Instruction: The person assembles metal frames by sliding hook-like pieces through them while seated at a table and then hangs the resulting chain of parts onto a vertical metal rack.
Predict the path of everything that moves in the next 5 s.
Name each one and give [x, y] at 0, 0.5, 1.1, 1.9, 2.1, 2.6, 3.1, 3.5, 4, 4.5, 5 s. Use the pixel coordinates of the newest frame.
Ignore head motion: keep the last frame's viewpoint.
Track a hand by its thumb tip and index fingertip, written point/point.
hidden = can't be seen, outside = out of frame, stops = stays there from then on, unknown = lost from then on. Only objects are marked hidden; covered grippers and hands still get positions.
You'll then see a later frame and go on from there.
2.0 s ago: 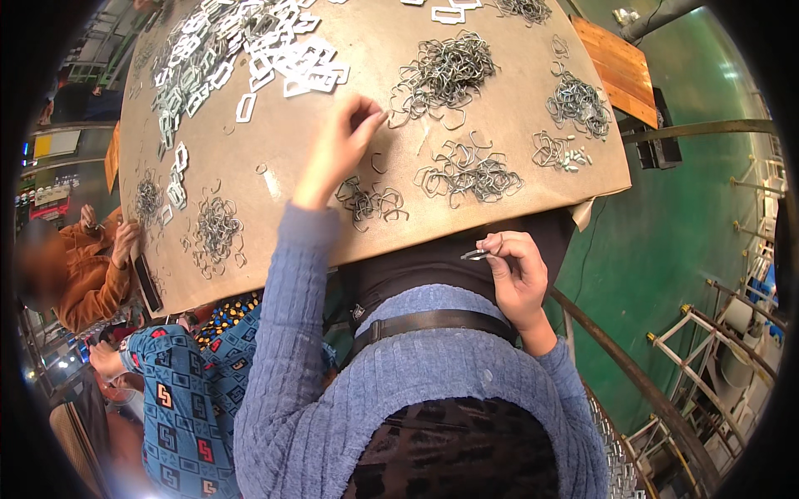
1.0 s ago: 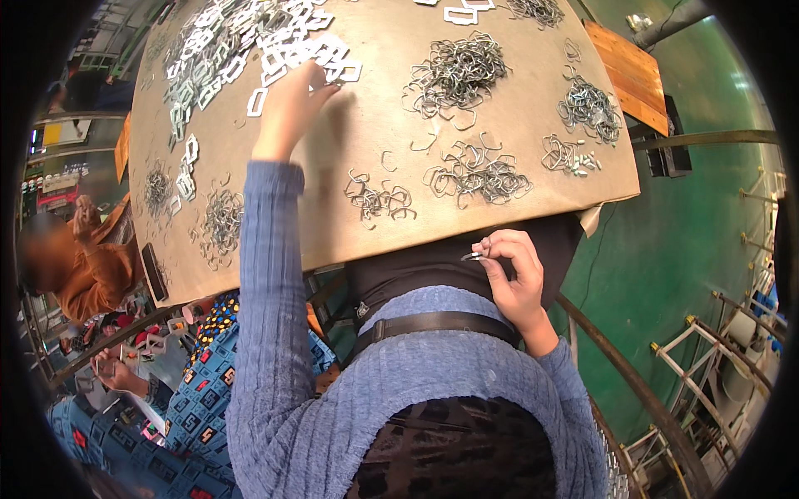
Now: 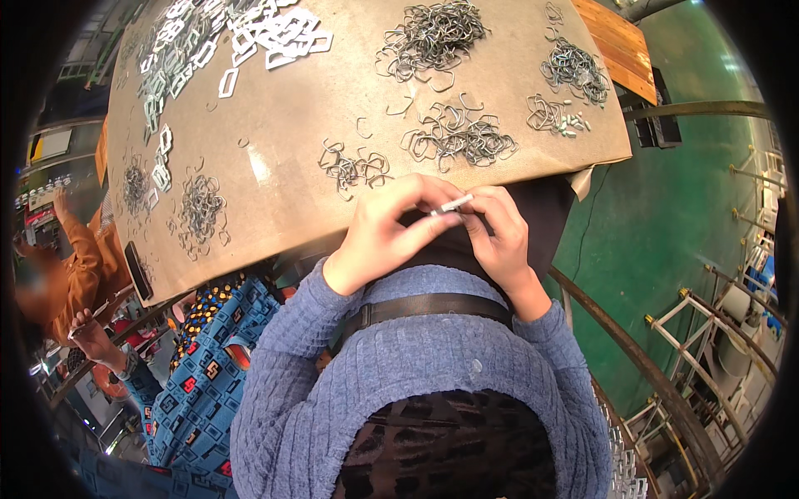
rectangular metal frame: hidden hidden hidden hidden hidden hidden hidden [308, 53] [413, 171] [436, 199] [450, 218]
left hand: [448, 213]/[441, 204] [447, 225]/[441, 214] [447, 208]/[439, 199] [457, 218]/[450, 204] [455, 223]/[447, 210] [457, 229]/[449, 214] [314, 32]/[288, 23] [326, 70]/[308, 52] [413, 176]/[413, 164] [443, 200]/[443, 195] [451, 230]/[456, 216]
right hand: [459, 214]/[464, 205] [426, 114]/[425, 103] [446, 106]/[447, 104] [493, 192]/[494, 183] [472, 218]/[475, 211] [469, 208]/[472, 206] [475, 228]/[478, 228] [468, 221]/[471, 220] [453, 223]/[457, 215] [459, 228]/[464, 220] [478, 188]/[490, 161]

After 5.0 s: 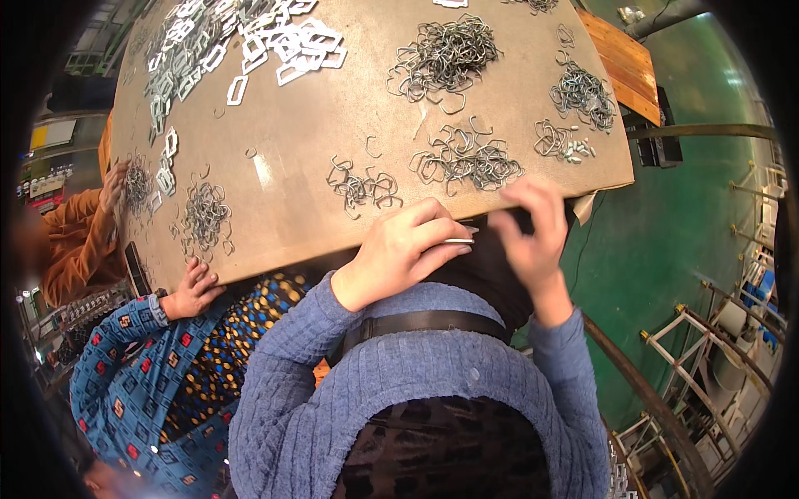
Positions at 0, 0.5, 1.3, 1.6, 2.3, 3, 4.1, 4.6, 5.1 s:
chain of metal frames and hooks: [459, 240] [460, 237] [473, 231] [467, 233] [455, 236] [463, 232] [457, 244] [471, 235] [467, 234]
rectangular metal frame: hidden hidden hidden hidden [323, 41] [459, 202] [451, 212] [472, 234] [467, 234]
curved wire hook: hidden [460, 102] [482, 214] [480, 222] hidden hidden hidden hidden hidden
left hand: [459, 252]/[464, 239] [460, 248]/[463, 235] [474, 243]/[476, 227] [469, 244]/[470, 232] [334, 44]/[317, 31] [462, 214]/[458, 204] [421, 223]/[460, 221] [453, 251]/[483, 241] [444, 247]/[476, 244]
right hand: [485, 212]/[499, 186] [471, 104]/[469, 98] [480, 235]/[486, 227] [468, 239]/[479, 231] [461, 249]/[476, 244] [468, 242]/[477, 237] [463, 253]/[473, 248] [466, 247]/[474, 238] [446, 97]/[447, 87]

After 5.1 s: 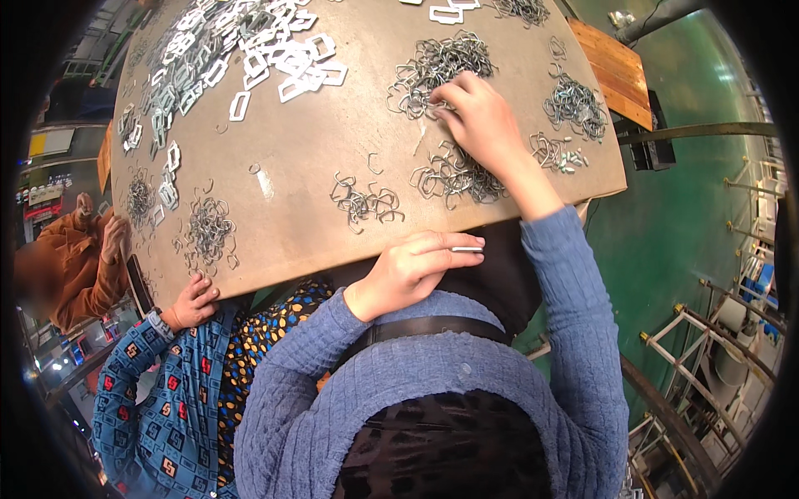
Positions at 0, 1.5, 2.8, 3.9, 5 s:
chain of metal frames and hooks: [467, 249] [461, 233] [463, 251] [459, 259] [455, 257]
rectangular metal frame: hidden hidden [323, 118] [447, 229] [455, 257]
curved wire hook: [433, 110] [476, 219] hidden hidden hidden
left hand: [445, 262]/[476, 259] [445, 255]/[468, 246] [331, 124]/[329, 106] [446, 215]/[441, 212] [452, 260]/[438, 253]
right hand: [443, 114]/[444, 104] [473, 231]/[473, 229] [475, 264]/[485, 263] [457, 265]/[465, 260] [445, 120]/[450, 115]

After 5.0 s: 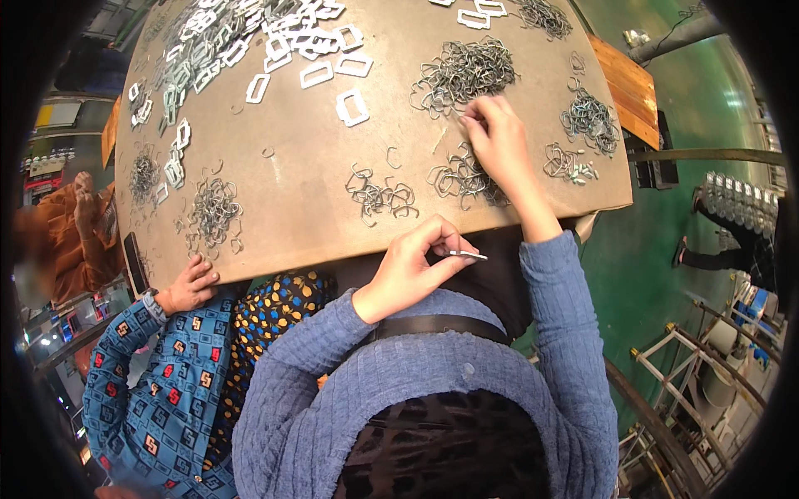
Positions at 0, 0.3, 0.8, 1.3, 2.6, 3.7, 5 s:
rectangular metal frame: [352, 109] [352, 109] [352, 109] [352, 109] [380, 131] [460, 239] [477, 242]
curved wire hook: [461, 114] [506, 157] [493, 231] hidden hidden hidden hidden
left hand: [463, 258]/[451, 250] [464, 248]/[454, 241] [474, 252]/[461, 241] [468, 256]/[466, 237] [367, 125]/[388, 116] [461, 251]/[467, 241] [471, 250]/[481, 240]
right hand: [466, 121]/[471, 116] [514, 159]/[513, 150] [487, 248]/[491, 245] [473, 255]/[490, 254] [485, 255]/[496, 256] [464, 259]/[473, 253] [499, 252]/[503, 241]

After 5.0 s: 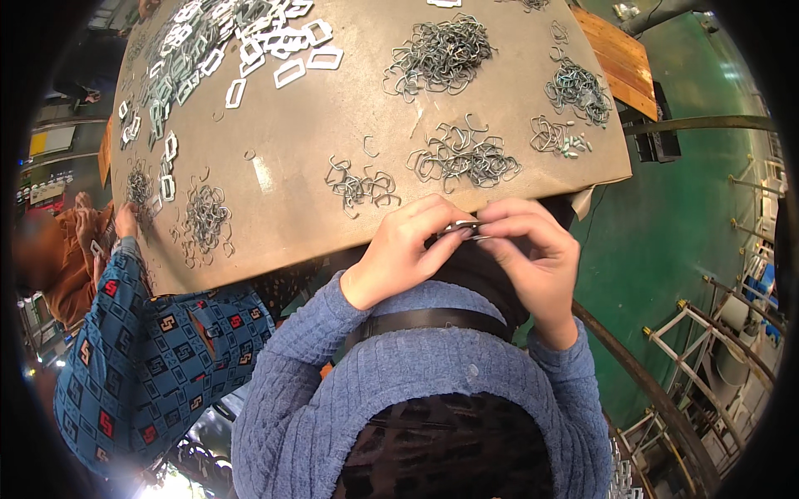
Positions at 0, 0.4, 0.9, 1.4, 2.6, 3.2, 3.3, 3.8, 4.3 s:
chain of metal frames and hooks: [461, 227] [460, 229] [449, 242] [458, 231] [457, 236] [461, 221] [463, 221] [460, 225] [457, 235]
rectangular metal frame: [325, 59] [325, 59] [317, 57] [414, 158] [457, 232] [461, 218] [463, 218] hidden hidden
curved wire hook: [476, 237] [481, 208] [467, 256] [470, 238] hidden hidden hidden hidden hidden
curved wire hook: hidden hidden hidden hidden [469, 87] [505, 183] [490, 215] [474, 208] [475, 251]
left hand: [457, 234]/[466, 223] [460, 238]/[466, 225] [336, 72]/[344, 49] [411, 133]/[424, 145] [449, 242]/[469, 228] [456, 230]/[470, 218] [460, 230]/[471, 217] [461, 241]/[466, 226] [289, 79]/[273, 67]
right hand: [484, 234]/[488, 222] [471, 231]/[479, 225] [454, 263]/[471, 258] [461, 247]/[474, 244] [479, 92]/[475, 83] [513, 182]/[513, 169] [497, 217]/[499, 206] [459, 230]/[472, 224] [464, 254]/[479, 250]

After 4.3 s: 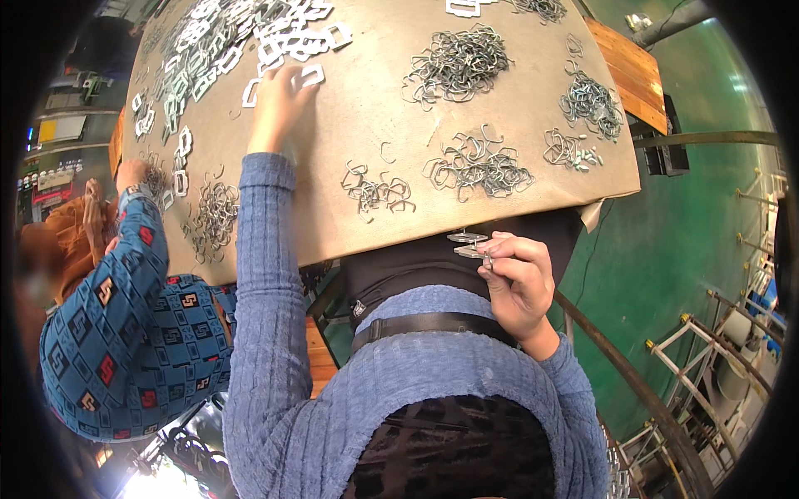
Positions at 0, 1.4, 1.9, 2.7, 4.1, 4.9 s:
chain of metal frames and hooks: [471, 246] [460, 249] [473, 243] [500, 233] [473, 242] [477, 233]
rectangular metal frame: [308, 77] [466, 249] [471, 248] [508, 229] hidden hidden
rectangular metal frame: [336, 36] [336, 36] [336, 36] [336, 36] [337, 35] [472, 195]
curved wire hook: hidden [472, 99] [496, 117] [549, 256] [500, 253] [477, 231]
left hand: [307, 81]/[292, 69] [454, 255]/[453, 245] [473, 255]/[476, 239] [487, 234]/[491, 216] [341, 34]/[326, 25] [474, 202]/[460, 196]
right hand: [476, 264]/[491, 261] [478, 98]/[478, 91] [504, 120]/[506, 112] [563, 264]/[566, 249] [483, 264]/[499, 256] [473, 240]/[482, 231]

